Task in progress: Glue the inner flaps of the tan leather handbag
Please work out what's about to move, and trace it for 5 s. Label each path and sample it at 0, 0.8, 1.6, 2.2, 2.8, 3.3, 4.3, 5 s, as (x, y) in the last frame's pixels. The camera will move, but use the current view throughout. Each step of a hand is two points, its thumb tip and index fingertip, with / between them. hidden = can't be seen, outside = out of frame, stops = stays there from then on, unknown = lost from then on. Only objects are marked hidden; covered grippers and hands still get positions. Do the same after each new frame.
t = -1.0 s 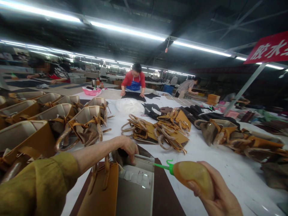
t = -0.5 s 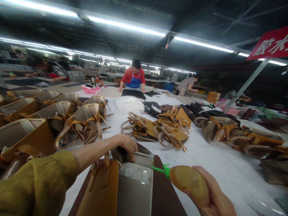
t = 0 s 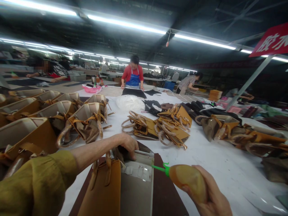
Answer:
tan leather handbag with grey lining: (121, 183) (122, 188) (121, 191) (127, 173) (127, 174) (128, 175) (129, 177) (127, 188)
glue bottle with green nozzle: (187, 180) (191, 180) (192, 182) (196, 175) (192, 172) (191, 174) (182, 199) (174, 188)
left hand: (133, 162)/(137, 162) (134, 163)/(138, 164) (135, 165)/(139, 165) (135, 144)/(141, 144) (138, 147)/(151, 143) (138, 148)/(153, 145) (138, 151)/(143, 150) (132, 172)/(142, 169)
right hand: (188, 184)/(194, 169) (193, 181)/(197, 171) (193, 184)/(197, 173) (199, 176)/(202, 165) (193, 175)/(198, 164) (192, 176)/(195, 164) (183, 202)/(186, 186) (175, 189)/(178, 178)

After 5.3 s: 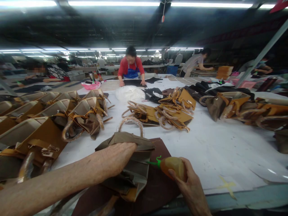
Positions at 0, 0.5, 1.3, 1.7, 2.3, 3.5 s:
tan leather handbag with grey lining: (124, 168) (125, 167) (123, 177) stops
glue bottle with green nozzle: (172, 167) (174, 164) (175, 176) (176, 168) (173, 176) (176, 171)
left hand: (126, 155)/(134, 156) (126, 155)/(132, 157) (117, 168)/(134, 165) (117, 167)/(134, 162) (116, 168)/(134, 164) (116, 167)/(133, 162)
right hand: (172, 167)/(176, 160) (173, 164)/(178, 158) (173, 175)/(177, 166) (174, 168)/(179, 161) (174, 176)/(178, 167) (176, 171)/(181, 163)

